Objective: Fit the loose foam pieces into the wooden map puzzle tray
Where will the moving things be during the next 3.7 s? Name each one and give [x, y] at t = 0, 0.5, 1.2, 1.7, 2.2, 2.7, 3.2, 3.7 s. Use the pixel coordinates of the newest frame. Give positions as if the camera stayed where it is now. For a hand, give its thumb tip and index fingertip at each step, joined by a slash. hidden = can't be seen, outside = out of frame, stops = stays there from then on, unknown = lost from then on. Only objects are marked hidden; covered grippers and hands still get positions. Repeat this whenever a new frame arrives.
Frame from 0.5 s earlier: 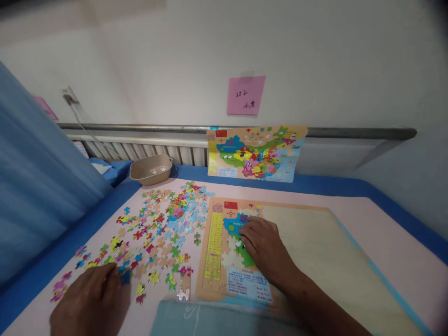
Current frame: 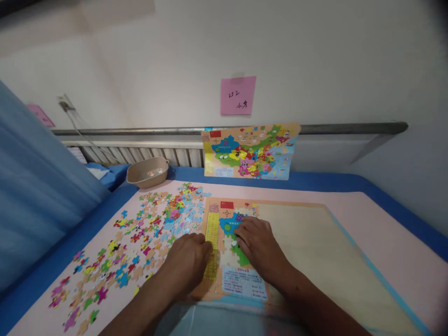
left hand: [203, 250]/[204, 261] [214, 244]/[215, 251] [212, 242]/[217, 247] [210, 239]/[213, 246] [207, 236]/[209, 243] stops

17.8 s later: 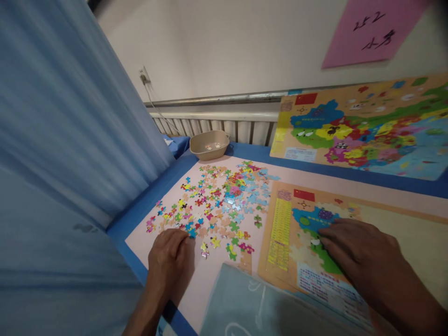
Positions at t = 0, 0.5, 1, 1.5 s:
left hand: [184, 238]/[189, 239] [207, 246]/[212, 246] [218, 230]/[222, 236] [211, 234]/[215, 238]

